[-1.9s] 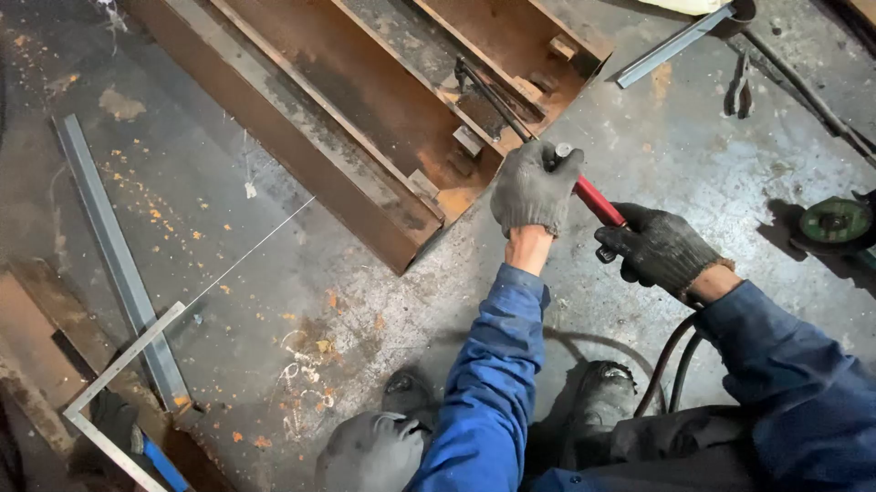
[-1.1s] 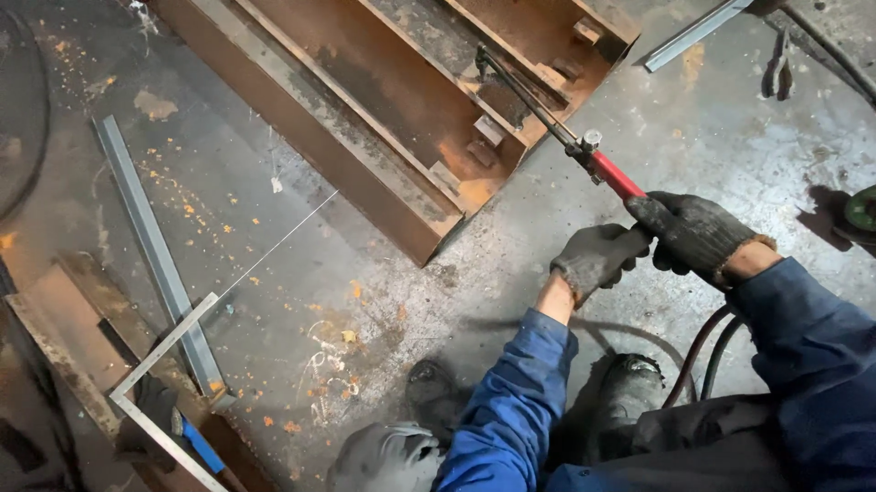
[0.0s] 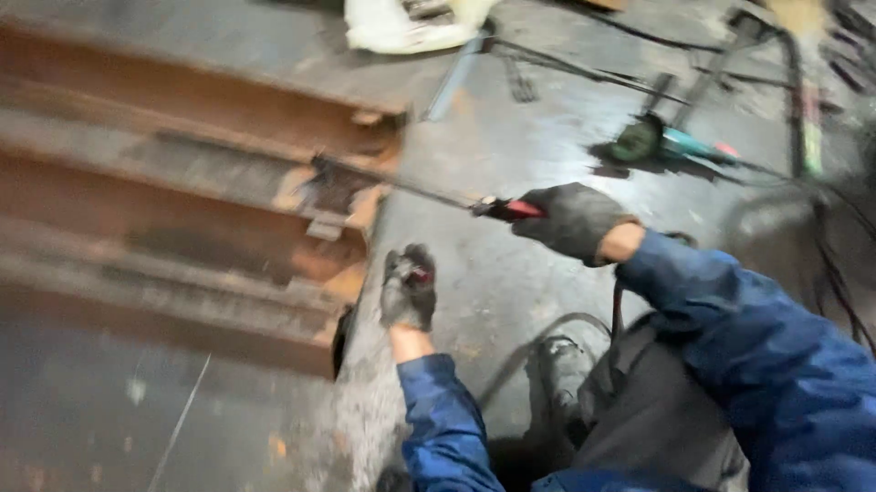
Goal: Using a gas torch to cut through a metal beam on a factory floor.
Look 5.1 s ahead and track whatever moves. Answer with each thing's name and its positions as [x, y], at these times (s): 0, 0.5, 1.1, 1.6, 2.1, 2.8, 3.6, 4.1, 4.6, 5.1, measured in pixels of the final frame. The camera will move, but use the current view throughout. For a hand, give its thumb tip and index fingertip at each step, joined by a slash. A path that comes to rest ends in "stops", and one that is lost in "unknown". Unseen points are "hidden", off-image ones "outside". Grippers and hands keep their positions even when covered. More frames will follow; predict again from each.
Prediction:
gas cutting torch with red handle: [485, 208] [526, 222] [531, 238] [526, 203] [517, 210] [517, 225] [534, 234] [541, 231] [551, 235] [551, 241]
small lighter: [416, 275] [426, 269] [386, 244] hidden hidden [410, 256] hidden hidden [376, 218] hidden
left hand: [408, 264]/[396, 256] [412, 247]/[429, 241] [381, 238]/[381, 226] [618, 282]/[600, 272] [601, 269]/[592, 267] [400, 245]/[407, 231] [379, 210]/[396, 223] [386, 209]/[401, 219] [384, 208]/[391, 229] [404, 224]/[406, 237]
right hand: [521, 228]/[527, 212] [552, 247]/[552, 231] [553, 264]/[571, 247] [539, 230]/[555, 206] [532, 239]/[543, 216] [532, 251]/[547, 229] [546, 258]/[566, 236] [553, 258]/[575, 237] [564, 261]/[591, 244] [562, 264]/[594, 260]

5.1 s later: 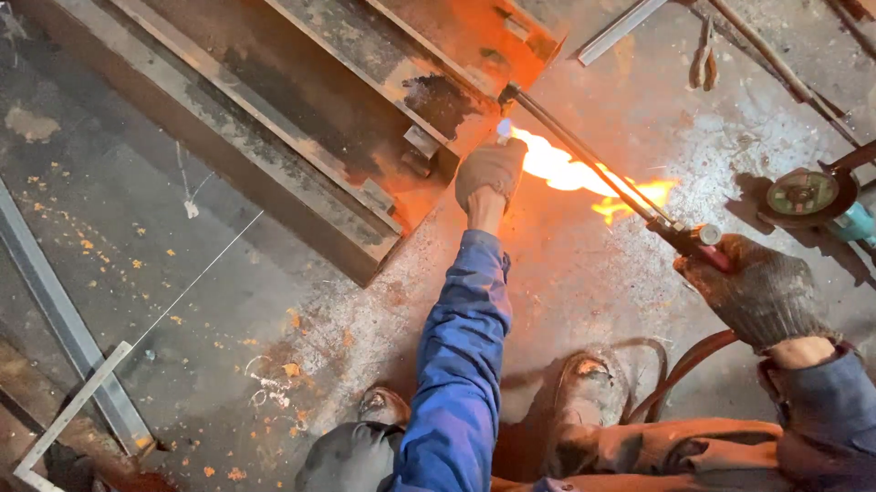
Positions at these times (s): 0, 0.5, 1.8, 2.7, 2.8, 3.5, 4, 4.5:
gas cutting torch with red handle: [679, 238] [640, 207] [590, 224] [588, 218] [592, 216] [618, 211] [600, 219] [589, 210]
left hand: [518, 154]/[510, 167] [692, 300]/[689, 295] outside outside/[514, 468] [540, 483]/[543, 409] [686, 238]/[643, 189] [638, 202]/[627, 201] [624, 184]/[615, 180]
right hand: [680, 266]/[717, 278] [650, 237]/[668, 220] [607, 251]/[607, 239] [609, 248]/[609, 234] [611, 245]/[613, 229] [633, 238]/[628, 217] [636, 281]/[641, 229] [658, 267]/[652, 271]

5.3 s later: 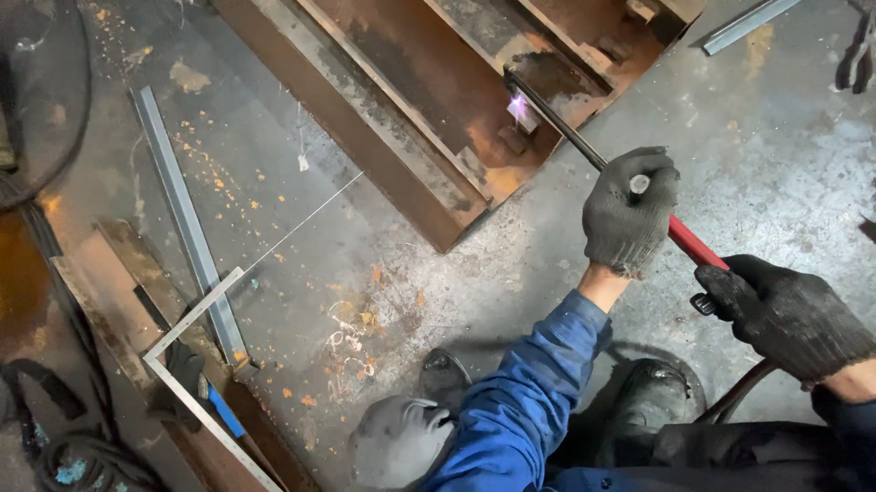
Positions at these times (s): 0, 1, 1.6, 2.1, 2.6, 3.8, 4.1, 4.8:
left hand: [671, 174]/[666, 165] [663, 174]/[660, 166] [663, 173]/[659, 163] [661, 173]/[659, 159] [663, 172]/[655, 159] [660, 173]/[655, 149] stops
right hand: [700, 278]/[717, 280] [697, 278]/[709, 283] [700, 274]/[709, 272] [702, 275]/[712, 270] [703, 273]/[710, 263] [704, 268]/[721, 265] stops

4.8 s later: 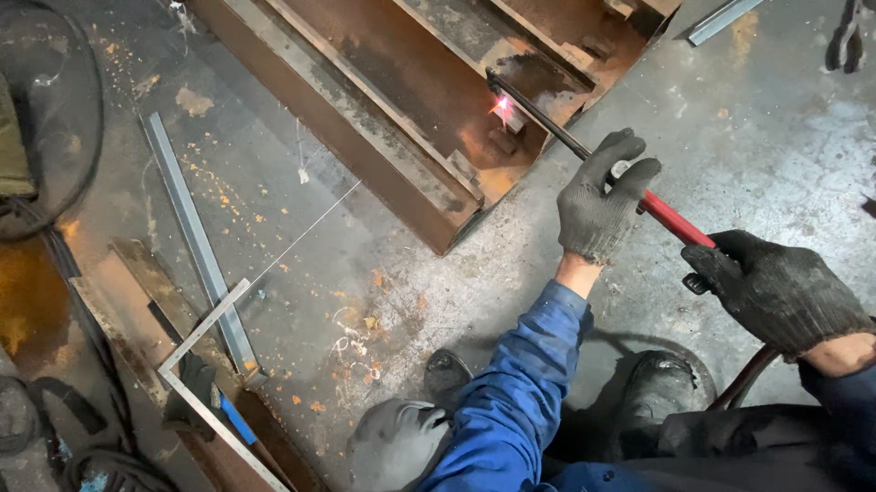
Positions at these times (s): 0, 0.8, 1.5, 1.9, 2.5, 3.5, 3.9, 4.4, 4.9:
left hand: [651, 171]/[638, 144] [651, 170]/[637, 145] [645, 169]/[635, 141] [647, 170]/[637, 150] [648, 174]/[636, 149] [653, 174]/[635, 158] stops

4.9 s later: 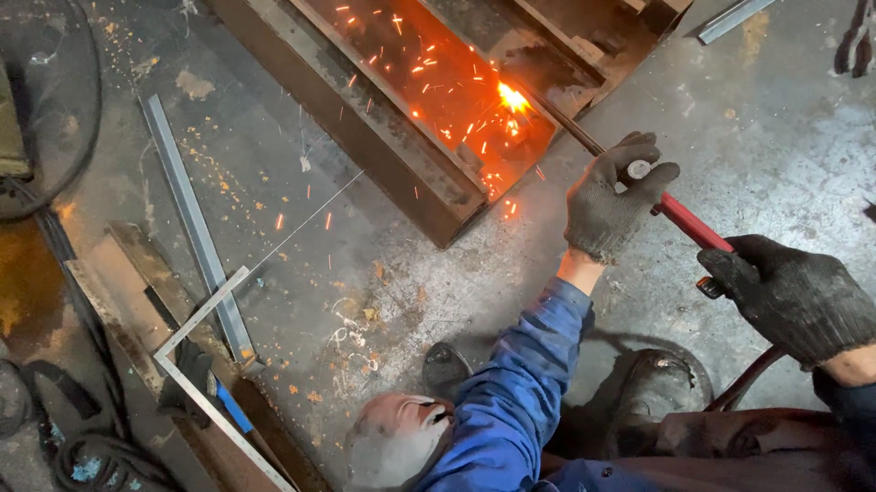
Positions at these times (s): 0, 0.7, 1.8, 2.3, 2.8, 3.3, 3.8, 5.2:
left hand: [673, 176]/[654, 162] [675, 177]/[654, 160] [679, 178]/[658, 165] [684, 182]/[654, 173] [682, 179]/[654, 169] [683, 180]/[656, 170] [684, 183]/[657, 169] [689, 185]/[662, 171]
right hand: [702, 262]/[718, 262] [705, 266]/[725, 258] [713, 264]/[728, 261] [719, 264]/[733, 261] [716, 264]/[727, 261] [723, 274]/[732, 258] [721, 268]/[730, 265] [725, 269]/[739, 273]

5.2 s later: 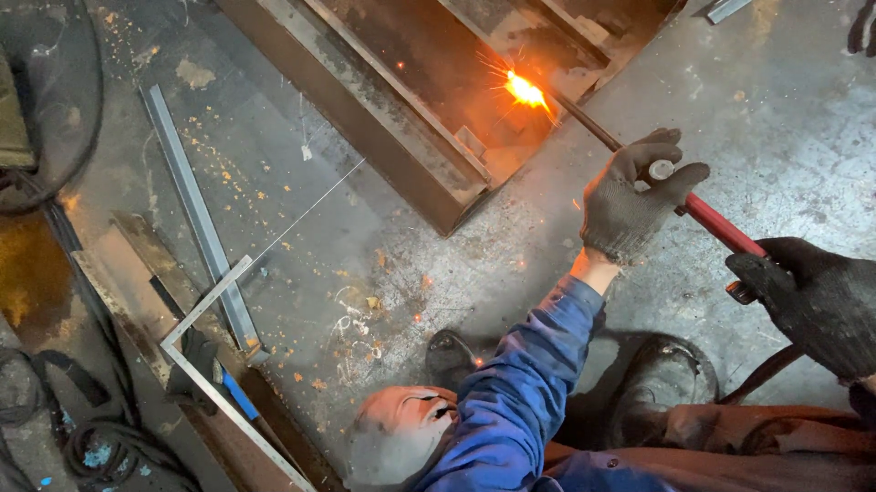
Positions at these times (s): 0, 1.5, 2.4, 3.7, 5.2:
gas cutting torch with red handle: [656, 179] [658, 182] [659, 183] [615, 179] hidden
left hand: [702, 177]/[674, 162] [703, 181]/[675, 166] [704, 186]/[680, 166] [636, 172]/[637, 148] unknown
right hand: [735, 263]/[749, 267] [737, 266]/[754, 270] [739, 267]/[755, 265] [682, 253]/[697, 244] unknown

